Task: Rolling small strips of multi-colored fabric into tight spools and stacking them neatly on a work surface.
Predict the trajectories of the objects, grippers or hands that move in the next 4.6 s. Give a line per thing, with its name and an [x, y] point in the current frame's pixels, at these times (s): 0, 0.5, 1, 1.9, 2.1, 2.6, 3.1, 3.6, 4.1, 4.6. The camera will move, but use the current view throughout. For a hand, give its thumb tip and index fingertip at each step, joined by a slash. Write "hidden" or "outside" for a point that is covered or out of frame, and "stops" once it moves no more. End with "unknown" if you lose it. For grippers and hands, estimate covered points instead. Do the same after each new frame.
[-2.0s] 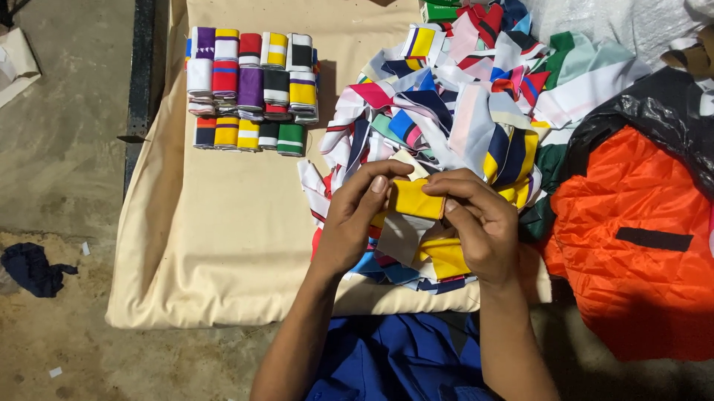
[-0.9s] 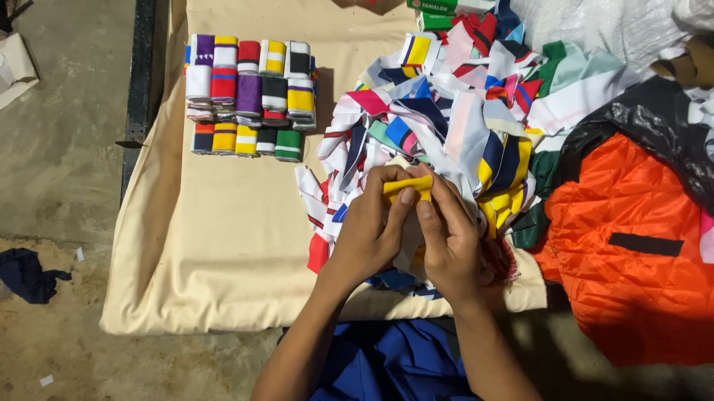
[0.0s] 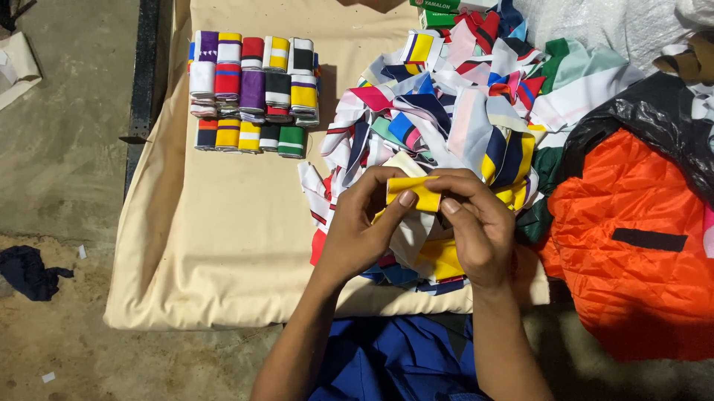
left hand: [406, 198]/[409, 177] [410, 192]/[415, 183] [404, 196]/[413, 177] [416, 197]/[417, 176] [413, 190]/[416, 168] [392, 195]/[412, 181] [408, 191]/[407, 172] [406, 184]/[414, 172] [399, 191]/[407, 169] [401, 184]/[399, 159]
right hand: [448, 198]/[430, 182] [429, 202]/[425, 185] [434, 201]/[430, 184] [435, 188]/[434, 175] [434, 193]/[431, 179] [446, 198]/[440, 185] [432, 193]/[427, 167] [429, 192]/[424, 177] [428, 200]/[425, 183] [451, 195]/[441, 158]

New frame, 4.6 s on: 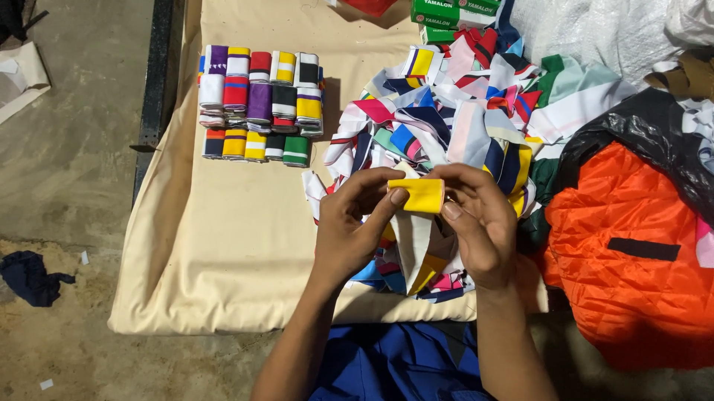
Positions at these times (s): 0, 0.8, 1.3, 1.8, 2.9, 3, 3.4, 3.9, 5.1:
left hand: [401, 194]/[400, 170] [409, 208]/[413, 182] [395, 198]/[405, 173] [412, 206]/[413, 181] [404, 200]/[401, 165] [403, 196]/[400, 165] [406, 200]/[407, 177] [400, 204]/[396, 171] [415, 211]/[412, 183]
right hand: [450, 205]/[440, 169] [437, 197]/[434, 184] [446, 201]/[439, 194] [432, 195]/[431, 183] [452, 208]/[431, 191] [453, 210]/[445, 167] [434, 201]/[436, 181] [438, 205]/[437, 189] [432, 197]/[433, 182]

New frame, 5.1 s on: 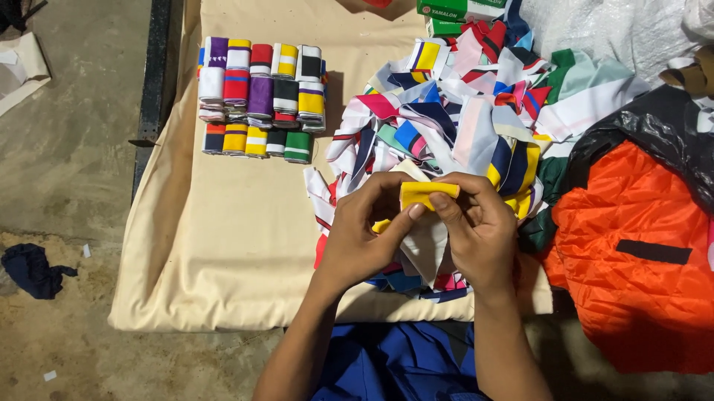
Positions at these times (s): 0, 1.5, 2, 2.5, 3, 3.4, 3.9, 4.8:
left hand: [421, 211]/[417, 182] [414, 197]/[414, 175] [410, 203]/[415, 174] [411, 196]/[407, 166] [418, 204]/[418, 180] [416, 211]/[414, 184] [403, 215]/[410, 190] [420, 210]/[423, 185]
right hand: [438, 196]/[439, 181] [439, 201]/[438, 181] [443, 207]/[440, 189] [448, 210]/[445, 172] [442, 204]/[439, 187] [445, 206]/[436, 194] [440, 213]/[436, 191] [440, 208]/[435, 189]

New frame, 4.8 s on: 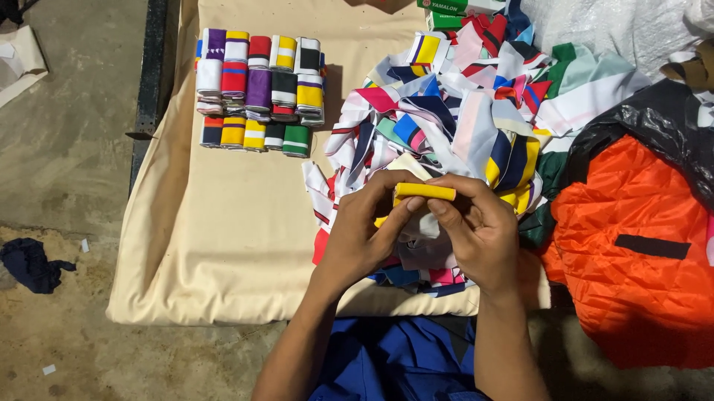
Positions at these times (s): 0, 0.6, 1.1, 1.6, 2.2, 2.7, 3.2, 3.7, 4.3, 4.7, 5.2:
yellow fabric strip roll: [425, 194] [422, 189] [417, 186] [433, 192] [423, 195] [416, 192] [406, 197] [335, 160] [316, 142] [310, 137] [307, 136]
left hand: [417, 203]/[420, 178] [397, 208]/[401, 160] [410, 196]/[408, 168] [412, 205]/[416, 173] [416, 207]/[410, 164] [412, 203]/[412, 183] [404, 203]/[396, 175] [330, 173]/[325, 160] [335, 186]/[333, 173] [313, 168]/[311, 147] [315, 173]/[302, 140]
right hand: [437, 202]/[433, 183] [446, 195]/[437, 185] [436, 192]/[434, 171] [443, 200]/[445, 183] [455, 205]/[435, 191] [430, 200]/[425, 183] [426, 195]/[422, 171] [333, 151]/[340, 124] [312, 134]/[326, 118] [322, 151]/[323, 141] [313, 158]/[310, 139]

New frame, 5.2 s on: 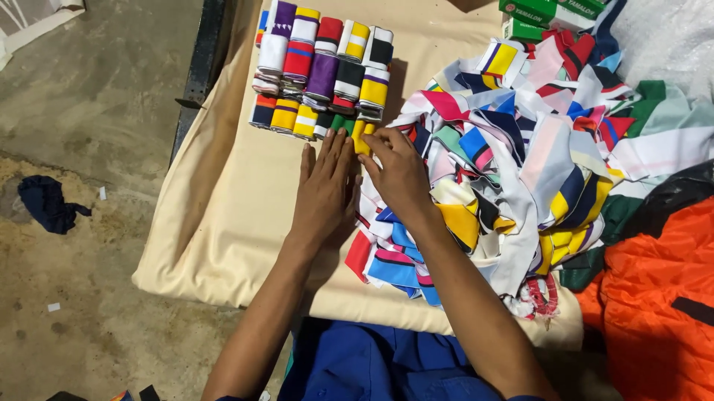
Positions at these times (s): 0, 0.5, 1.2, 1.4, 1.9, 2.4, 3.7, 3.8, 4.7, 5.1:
pile of multicolored fabric strips: [508, 164] [508, 164] [508, 164] [509, 170] [514, 174] [516, 178] [526, 182] [512, 170] [526, 185] [520, 188]
left hand: [361, 176]/[354, 139] [360, 178]/[356, 144] [373, 178]/[365, 139] [376, 179]/[370, 139] [441, 238]/[442, 183] [433, 182]/[424, 138] [469, 169]/[479, 145] [452, 166]/[469, 140] [457, 191]/[462, 165] [501, 233]/[501, 186]
right hand: [362, 159]/[363, 139] [369, 159]/[363, 142] [375, 173]/[368, 142] [387, 182]/[393, 152] [445, 178]/[446, 172] [527, 225]/[539, 202] [587, 206]/[590, 203] [557, 189]/[558, 181] [584, 213]/[576, 197] outside/[655, 239]

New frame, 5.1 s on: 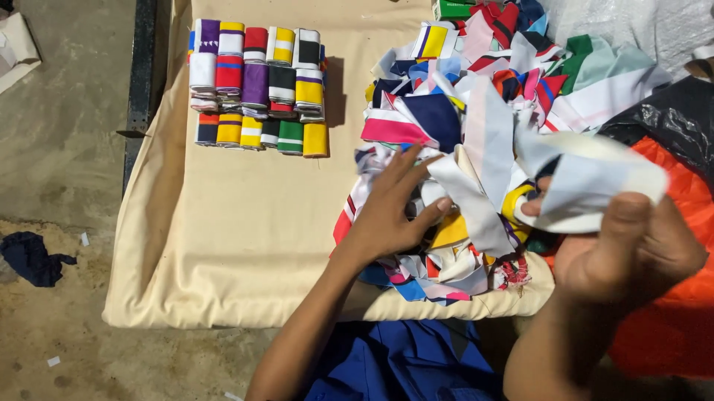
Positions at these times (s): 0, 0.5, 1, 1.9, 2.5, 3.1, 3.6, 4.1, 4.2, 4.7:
pale blue and cream fabric strip: [586, 184] [476, 202] [454, 209] [458, 242] [442, 194] [429, 203] [430, 217] [426, 212] [425, 212] [431, 212]
left hand: [446, 204]/[441, 159] [457, 210]/[472, 198] [449, 192]/[452, 165] [394, 238]/[399, 279] [464, 189]/[479, 144] [433, 158]/[464, 146] [439, 177]/[462, 176] [424, 187]/[436, 173] [421, 187]/[432, 168] [422, 206]/[435, 179]
right hand: [625, 188]/[579, 181] [450, 232]/[442, 226] [425, 266]/[458, 294] [418, 254]/[389, 254] [409, 264]/[397, 228] [428, 274]/[427, 276] [436, 251]/[438, 263] [434, 258]/[436, 260] [437, 257]/[441, 259] [445, 210]/[440, 196]

